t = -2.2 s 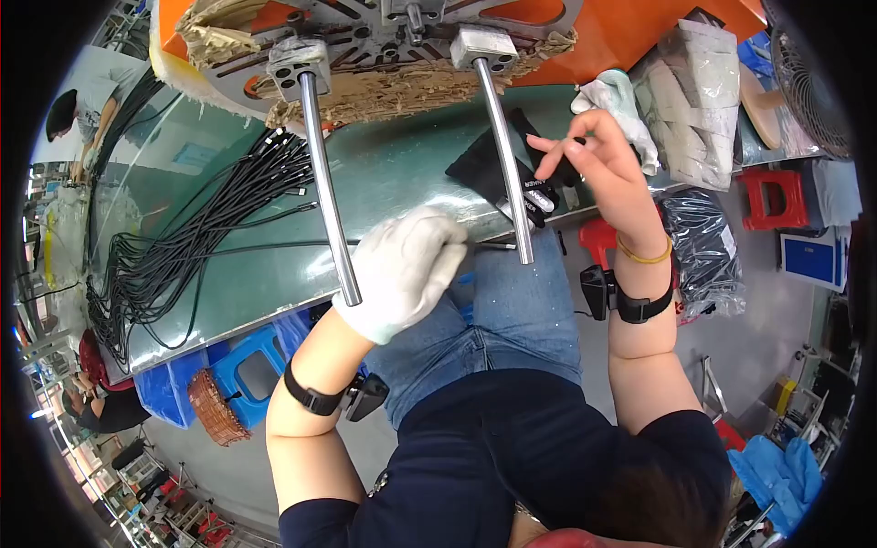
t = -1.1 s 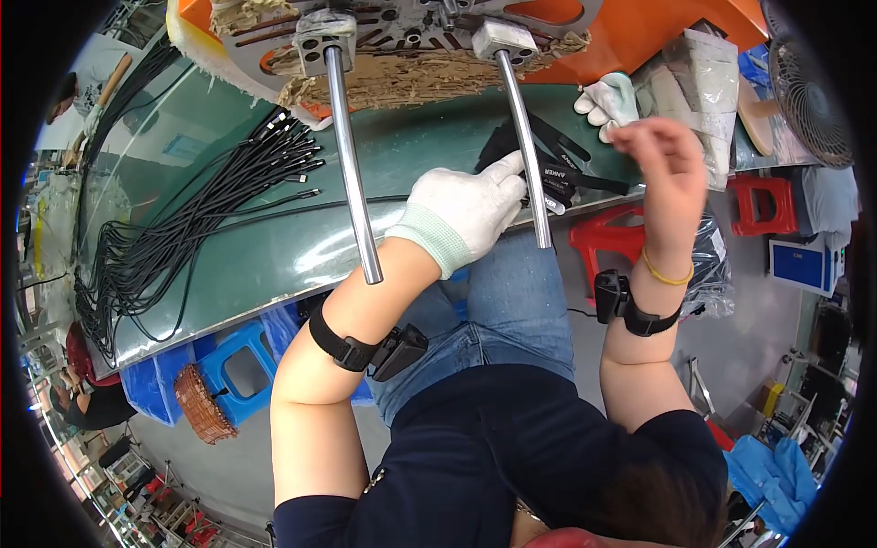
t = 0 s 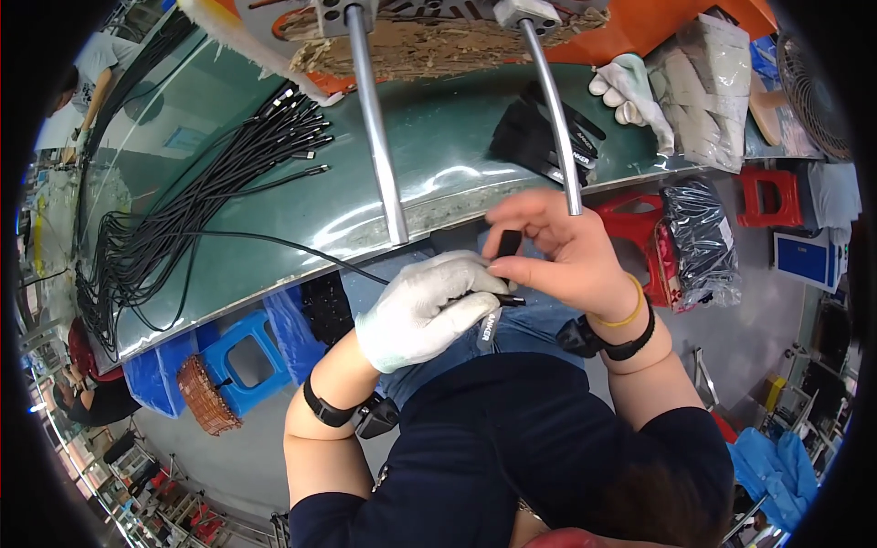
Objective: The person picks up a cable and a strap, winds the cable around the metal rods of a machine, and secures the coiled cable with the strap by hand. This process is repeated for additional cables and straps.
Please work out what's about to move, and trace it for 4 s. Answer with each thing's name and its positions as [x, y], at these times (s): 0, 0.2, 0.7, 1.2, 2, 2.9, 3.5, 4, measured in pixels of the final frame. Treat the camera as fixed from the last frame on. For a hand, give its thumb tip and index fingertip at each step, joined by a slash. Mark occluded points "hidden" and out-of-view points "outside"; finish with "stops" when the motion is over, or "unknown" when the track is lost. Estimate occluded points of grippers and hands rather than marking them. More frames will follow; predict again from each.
black USB cable: [274, 244] [266, 248] [262, 247] [263, 248] [236, 272] [321, 48] [396, 82] [456, 44]
black hook-and-loop strap: [500, 274] [497, 252] [498, 269] [499, 268] hidden [409, 34] [360, 37] [314, 45]
left hand: [486, 307]/[492, 296] [480, 297]/[489, 280] [462, 273]/[469, 269] [462, 275]/[471, 273] [503, 396]/[501, 360] [269, 95]/[268, 75] [217, 181]/[209, 155] [454, 170]/[489, 96]
right hand: [501, 266]/[491, 228] [505, 236]/[494, 204] [510, 260]/[497, 224] [514, 275]/[501, 252] [535, 385]/[526, 378] [532, 9]/outside [727, 108]/[720, 106] [562, 153]/[543, 116]

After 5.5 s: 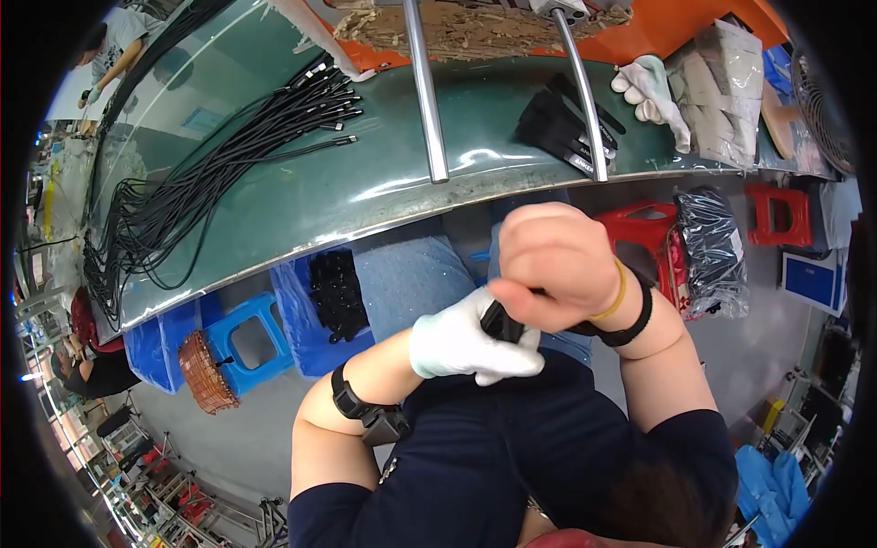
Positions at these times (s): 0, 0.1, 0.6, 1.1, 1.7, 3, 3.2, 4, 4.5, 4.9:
black USB cable: [502, 318] [506, 278] [458, 245] [511, 328] [470, 232] hidden hidden hidden hidden hidden
black USB cable: hidden hidden [282, 154] [282, 154] [282, 154] [282, 154] [282, 154] [343, 145] [326, 200] [321, 196]
black hook-and-loop strap: hidden hidden [484, 266] [480, 253] [475, 240] hidden hidden hidden hidden hidden
black hook-and-loop strap: hidden hidden [583, 99] [583, 99] [583, 99] [611, 97] [636, 137] [615, 164] [582, 205] [577, 213]
left hand: [531, 368]/[524, 355] [528, 351]/[511, 343] [486, 285]/[465, 294] [498, 329]/[482, 320] [482, 273]/[475, 277] [397, 264]/[409, 244] [487, 239]/[489, 206] [362, 146]/[347, 133] [522, 269]/[512, 260] [531, 263]/[522, 263]
right hand: [491, 288]/[504, 277] [480, 263]/[490, 254] [507, 289]/[480, 260] [524, 303]/[491, 291] [496, 254]/[491, 251] [612, 88]/[614, 79] [643, 133]/[647, 122] [621, 176]/[615, 146] [578, 207]/[555, 189] [581, 234]/[565, 200]

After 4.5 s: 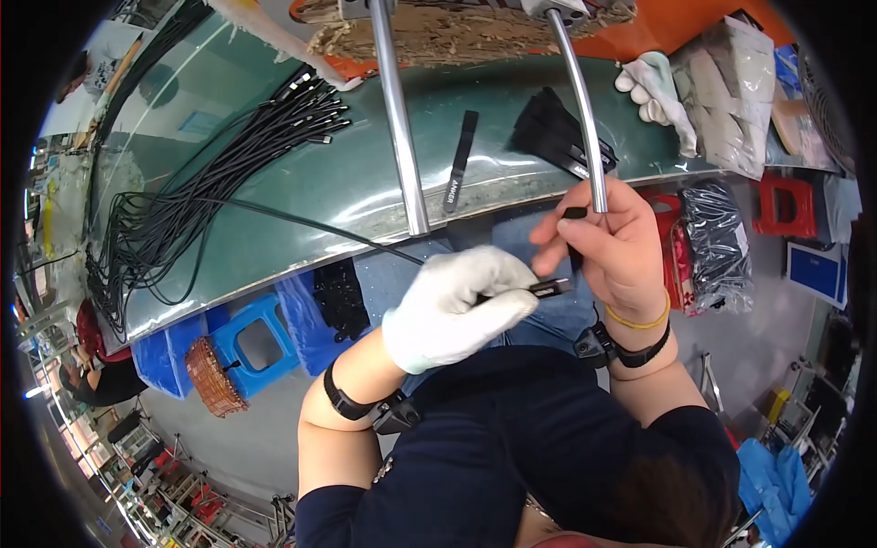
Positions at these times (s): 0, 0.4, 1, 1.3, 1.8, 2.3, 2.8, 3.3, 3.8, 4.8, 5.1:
black USB cable: [315, 225] [308, 222] [306, 220] [306, 217] [309, 215] [298, 227] outside [333, 86] [507, 74] [468, 83] [495, 284]
black hook-and-loop strap: [574, 236] [567, 249] [567, 250] [567, 248] [567, 248] [531, 140] outside hidden hidden hidden hidden
left hand: [516, 288]/[507, 278] [525, 284]/[516, 282] [521, 282]/[512, 280] [522, 280]/[512, 279] [519, 273]/[510, 272] [553, 331]/[541, 302] [397, 32]/[387, 4] [245, 156]/[238, 139] [360, 141]/[377, 93] [485, 66]/[493, 28] [531, 313]/[554, 264]
right hand: [574, 226]/[549, 207] [576, 256]/[559, 221] [577, 268]/[563, 227] [580, 267]/[569, 223] [581, 270]/[562, 226] [563, 324]/[551, 303] outside [723, 52]/[718, 32] [715, 125]/[716, 103] [570, 75]/[561, 55] [583, 296]/[581, 262]

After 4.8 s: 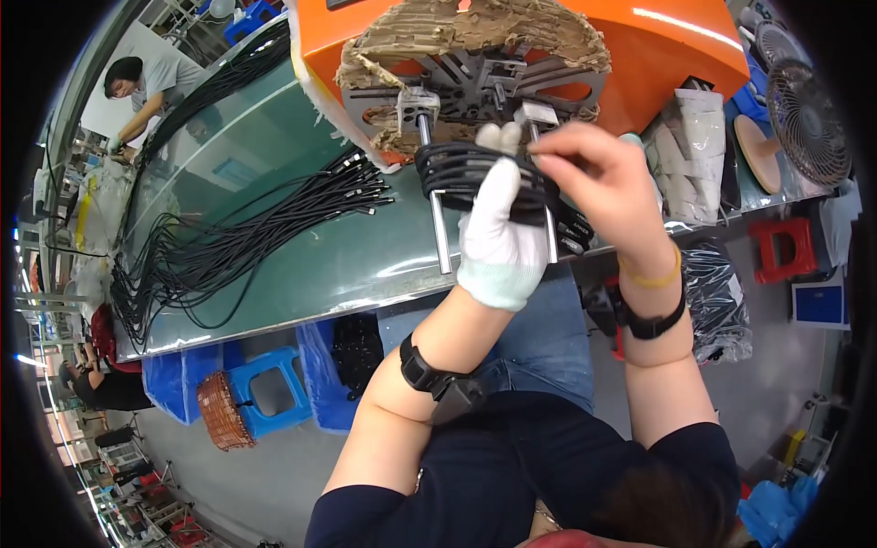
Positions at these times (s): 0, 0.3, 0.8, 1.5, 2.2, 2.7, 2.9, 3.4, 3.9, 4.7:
black USB cable: [480, 175] [495, 321] [491, 369] [467, 309] [514, 360] [472, 322] [446, 336] hidden hidden hidden
black USB cable: hidden hidden hidden hidden hidden hidden hidden hidden [365, 214] [341, 280]
black hook-and-loop strap: hidden hidden hidden [498, 322] [483, 335] [474, 344] [431, 338] hidden hidden hidden
black hook-and-loop strap: [473, 232] [473, 232] [473, 232] [473, 232] [473, 232] [473, 232] [473, 232] [473, 232] [492, 252] [525, 290]
left hand: [490, 165]/[497, 136] [523, 343]/[541, 307] [525, 399]/[526, 396] [492, 341]/[478, 351] [509, 394]/[500, 387] [469, 332]/[457, 327] [424, 341]/[418, 321] [357, 359]/[351, 345] [347, 216]/[344, 204] [495, 311]/[501, 320]
right hand: [547, 167]/[541, 153] [554, 318]/[550, 294] [493, 354]/[502, 342] [505, 333]/[494, 317] [498, 356]/[483, 346] [471, 337]/[463, 324] [436, 354]/[429, 343] [473, 250]/[466, 228] [467, 230]/[462, 213] [533, 291]/[520, 272]

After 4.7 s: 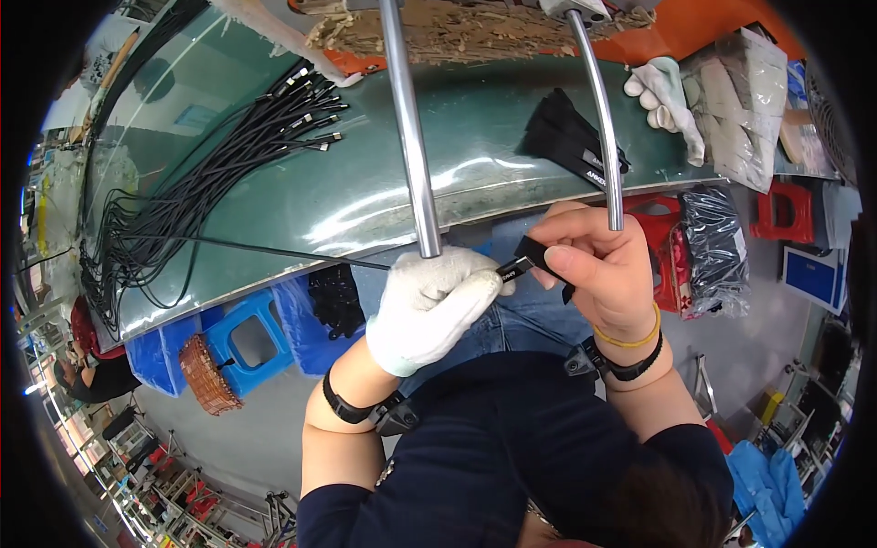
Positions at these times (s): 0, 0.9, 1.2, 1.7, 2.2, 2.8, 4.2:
black USB cable: [281, 252] [364, 78] [422, 4] [365, 62] [500, 32] [502, 41] [399, 318]
black hook-and-loop strap: [543, 260] [525, 61] outside hidden hidden hidden [437, 328]
left hand: [495, 280]/[503, 288] [526, 129]/[506, 68] [361, 36]/[354, 9] [238, 143]/[230, 111] [487, 163]/[525, 100] [454, 18]/outside [439, 353]/[424, 346]
right hand: [551, 257]/[532, 229] [616, 139]/[613, 85] outside [782, 140]/[784, 120] [610, 147]/[591, 108] [528, 28]/[526, 19] [449, 354]/[432, 327]

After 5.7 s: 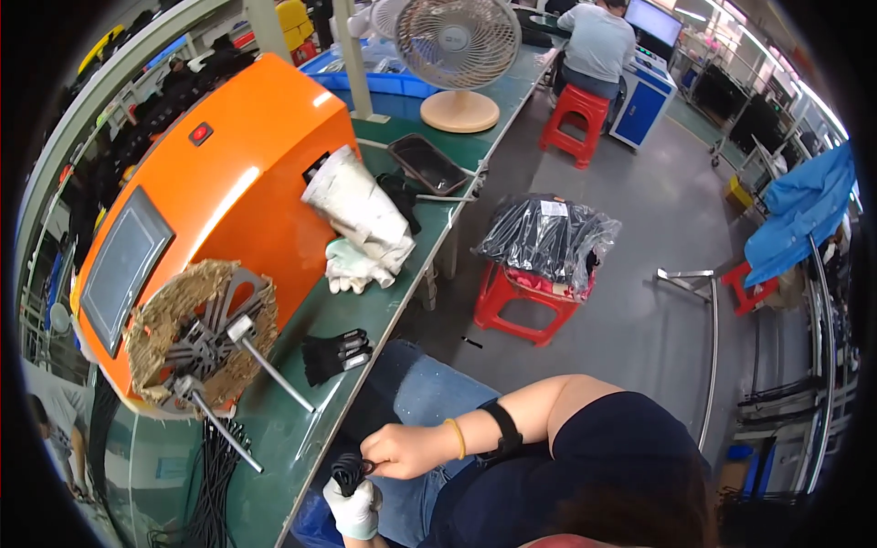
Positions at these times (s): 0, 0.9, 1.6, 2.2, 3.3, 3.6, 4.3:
black hook-and-loop strap: hidden hidden hidden [383, 261] [361, 411] [371, 383] [315, 460]
left hand: [368, 481]/[359, 470] outside [360, 379]/[331, 355] [311, 461]/[299, 445] [338, 449]/[325, 441] [331, 445]/[324, 438] [307, 501]/[297, 475]
right hand: [370, 477]/[372, 471] [383, 505]/[379, 503] [311, 341]/[308, 334] [395, 273]/[393, 252] [359, 387]/[329, 385] [367, 365]/[344, 366] [312, 474]/[308, 469]

